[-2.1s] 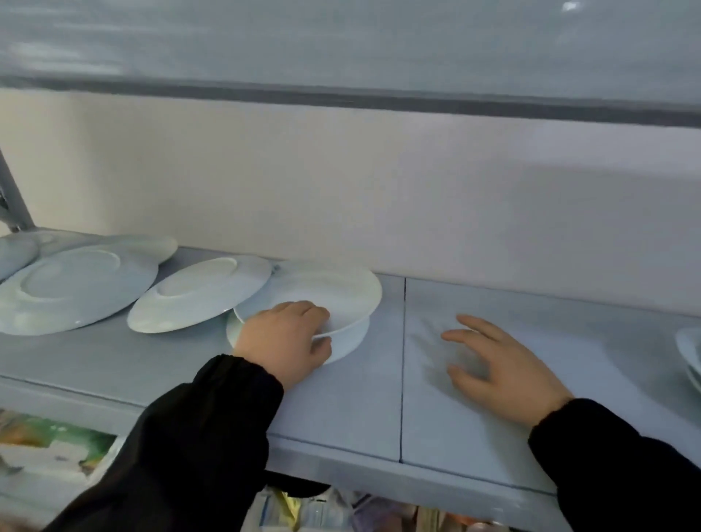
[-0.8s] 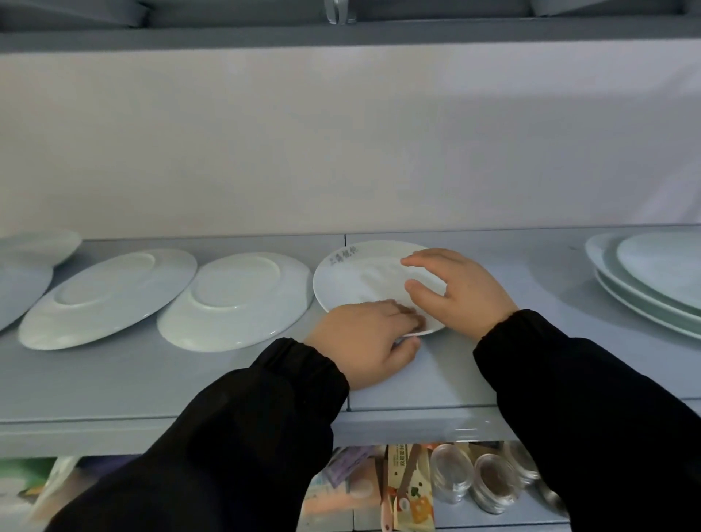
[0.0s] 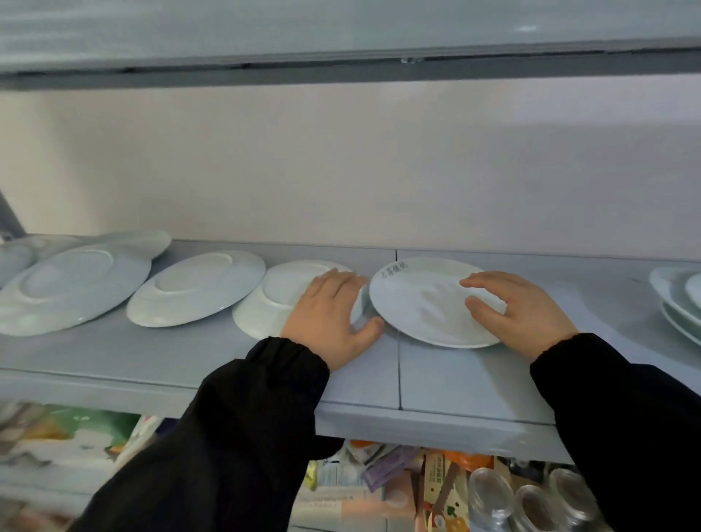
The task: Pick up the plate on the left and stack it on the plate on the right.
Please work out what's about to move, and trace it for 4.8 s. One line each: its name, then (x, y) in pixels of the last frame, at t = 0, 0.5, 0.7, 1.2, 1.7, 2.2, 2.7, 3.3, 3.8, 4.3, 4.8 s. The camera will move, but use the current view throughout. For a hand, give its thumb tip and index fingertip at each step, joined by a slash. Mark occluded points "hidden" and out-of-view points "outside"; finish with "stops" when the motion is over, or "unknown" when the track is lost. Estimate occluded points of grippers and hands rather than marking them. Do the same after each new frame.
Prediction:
white ceramic plate: (288, 296) (283, 316) (288, 343) (303, 386) (341, 269) (426, 263) (427, 292) stops
left hand: (377, 318)/(360, 278) (348, 355)/(331, 312) (362, 388)/(339, 344) (311, 436)/(335, 386) (257, 289)/(286, 244) (367, 271)/(368, 241) (366, 291)/(372, 255) (369, 288)/(372, 253) (373, 278)/(362, 250) (342, 292)/(337, 273) (320, 305)/(318, 285)
right hand: (468, 301)/(460, 284) (446, 320)/(435, 300) (442, 327)/(432, 306) (444, 327)/(434, 306) (475, 293)/(470, 254) (497, 280)/(506, 237) (487, 296)/(481, 263) (485, 297)/(477, 269) (478, 302)/(468, 269) (468, 321)/(452, 278) (448, 319)/(442, 274)

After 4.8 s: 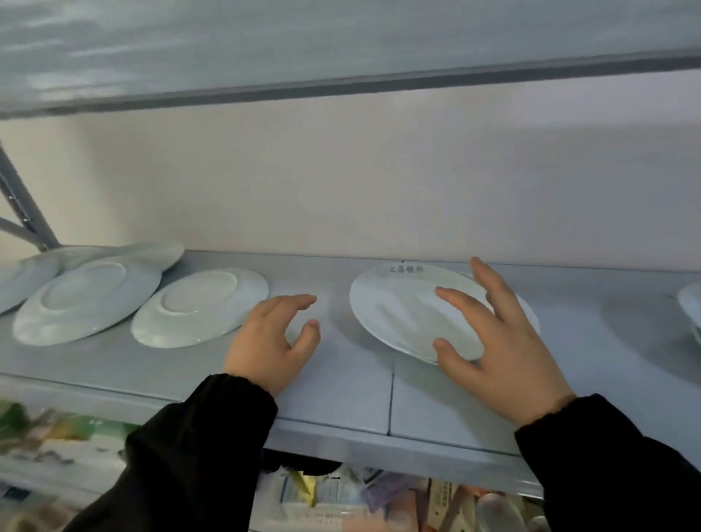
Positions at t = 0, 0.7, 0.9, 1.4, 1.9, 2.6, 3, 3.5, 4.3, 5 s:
white ceramic plate: (200, 306) (200, 306) (200, 306) (203, 315) (198, 394) (245, 314) (464, 269) (484, 311) (459, 297) (459, 297)
left hand: (311, 323)/(313, 301) (168, 322)/(182, 300) (137, 312)/(153, 292) (133, 311)/(148, 290) (135, 311)/(150, 290) (167, 304)/(172, 277) (303, 284)/(314, 258) (327, 284)/(337, 268) (302, 283)/(312, 278) (227, 305)/(235, 297)
right hand: (441, 342)/(437, 293) (199, 346)/(206, 300) (186, 331)/(195, 291) (178, 355)/(210, 312) (182, 482)/(210, 391) (270, 321)/(271, 315) (510, 289)/(507, 263) (549, 314)/(559, 280) (494, 308)/(497, 285) (279, 354)/(279, 312)

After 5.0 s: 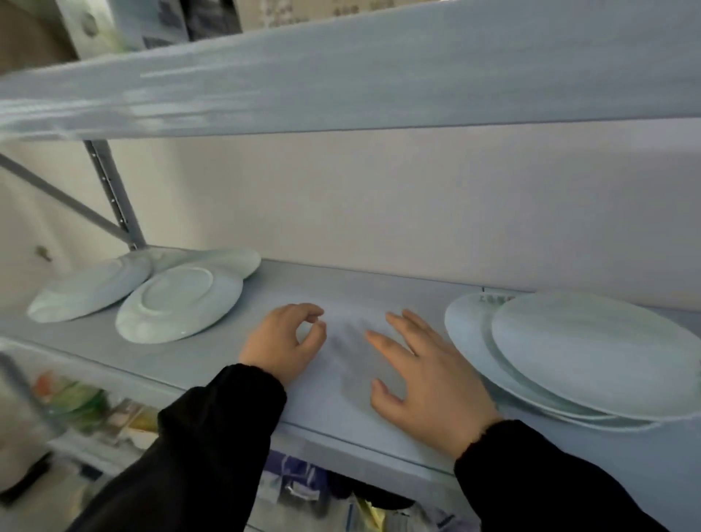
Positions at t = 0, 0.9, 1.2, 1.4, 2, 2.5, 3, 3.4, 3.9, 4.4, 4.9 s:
white ceramic plate: (179, 302) (179, 302) (172, 296) (165, 293) (111, 249) (250, 267) (300, 309) (292, 306) stops
white ceramic plate: (222, 261) (222, 261) (222, 261) (222, 261) (222, 261) (222, 261) (222, 261) (222, 261) (222, 261) (209, 272) (218, 258)
left hand: (320, 324)/(321, 314) (200, 331)/(189, 288) (220, 321)/(226, 274) (204, 317)/(224, 270) (66, 280)/(80, 253) (201, 257)/(219, 232) (269, 296)/(278, 275) (255, 289)/(271, 267) (204, 285)/(210, 261) (207, 297)/(214, 282) (205, 275)/(215, 261)
right hand: (377, 383)/(373, 336) (204, 326)/(220, 287) (235, 321)/(248, 289) (260, 319)/(267, 291) (274, 302)/(274, 274) (336, 271)/(339, 236) (312, 306)/(326, 273) (304, 307)/(320, 279) (289, 310)/(296, 277) (298, 309)/(305, 279) (318, 298)/(327, 272)

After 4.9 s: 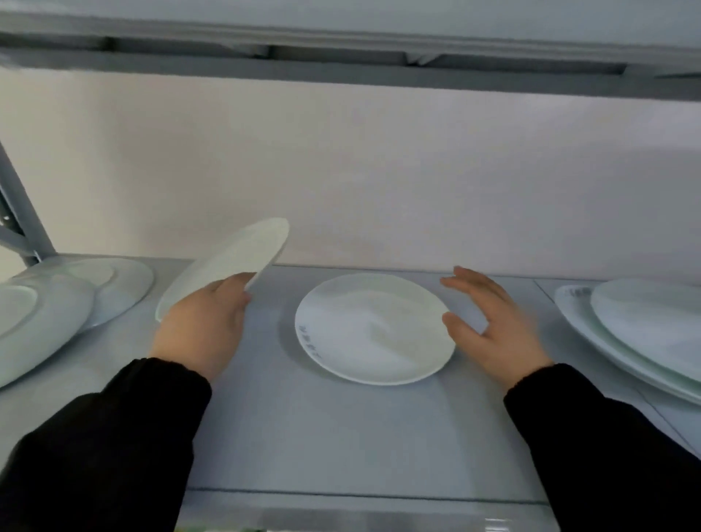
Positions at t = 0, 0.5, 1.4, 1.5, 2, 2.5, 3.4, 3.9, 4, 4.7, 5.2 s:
white ceramic plate: (225, 269) (408, 295) (406, 318) (418, 326) stops
white ceramic plate: (33, 324) (33, 324) (33, 324) (33, 324) (33, 324) (33, 324) outside outside outside (292, 267) (342, 309)
left hand: (238, 298)/(245, 276) (406, 357)/(429, 325) (416, 347)/(425, 340) (410, 340)/(417, 326) (308, 326)/(310, 307) (213, 346)/(226, 327) (11, 365)/(23, 302) outside unknown
right hand: (447, 318)/(438, 282) (491, 285)/(496, 242) (450, 315)/(439, 278) (450, 316)/(438, 278) (445, 324)/(433, 294) (251, 397)/(245, 355) (164, 375)/(170, 343) (168, 376)/(175, 348) (171, 378)/(172, 347) (445, 354)/(441, 314) (457, 354)/(451, 312)

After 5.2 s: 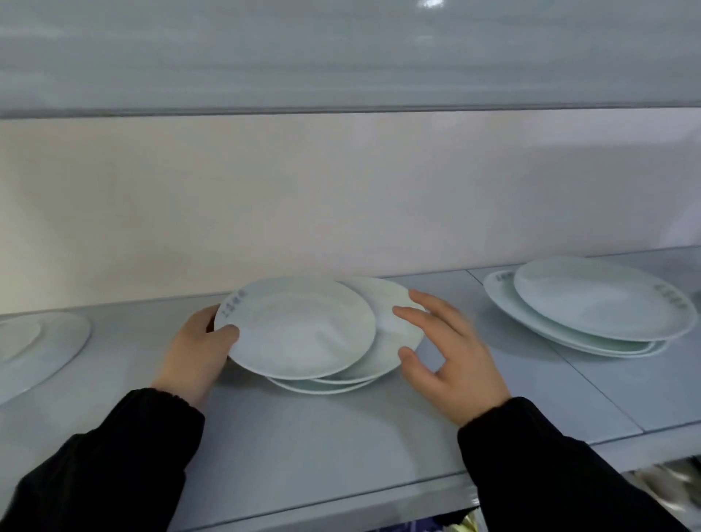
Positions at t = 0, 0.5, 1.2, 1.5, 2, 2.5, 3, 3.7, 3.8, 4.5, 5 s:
white ceramic plate: (296, 327) (301, 327) (298, 328) (267, 332) stops
white ceramic plate: (27, 349) (27, 349) (27, 349) (27, 349) (27, 349) (27, 349) (8, 365) outside outside (219, 295) (361, 312)
left hand: (233, 338)/(250, 316) (239, 329)/(253, 312) (238, 328)/(248, 314) (225, 335)/(223, 304) (86, 380)/(110, 340) outside outside outside outside (14, 377)/(52, 346) (153, 356)/(173, 330)
right hand: (403, 349)/(394, 312) (400, 353)/(391, 318) (401, 356)/(391, 321) (393, 357)/(384, 322) (183, 421)/(175, 376) outside/(6, 388) outside outside outside (263, 305)/(259, 278) (421, 309)/(411, 301)

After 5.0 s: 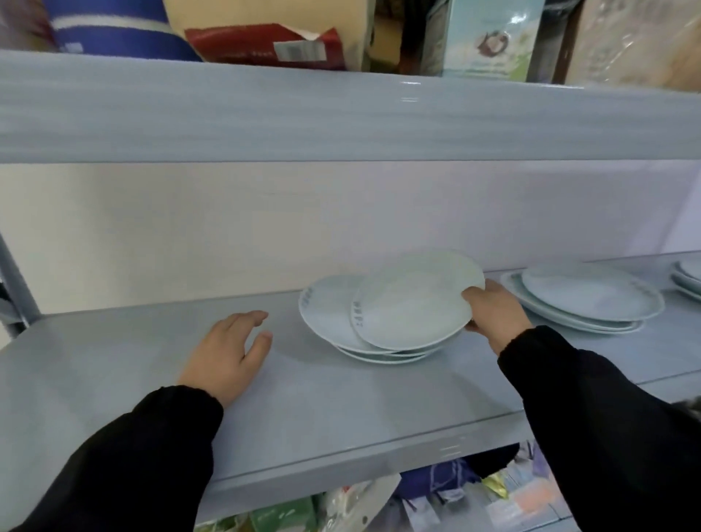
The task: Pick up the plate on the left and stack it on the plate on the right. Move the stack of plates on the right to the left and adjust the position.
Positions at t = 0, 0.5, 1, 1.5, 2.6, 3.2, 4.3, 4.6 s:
left hand: (266, 332)/(265, 316) (254, 337)/(251, 319) (253, 338)/(252, 322) (254, 309)/(255, 289) outside outside outside outside
right hand: (470, 296)/(458, 291) (469, 317)/(476, 292) (477, 294)/(484, 273) (508, 311)/(526, 281) outside outside outside outside

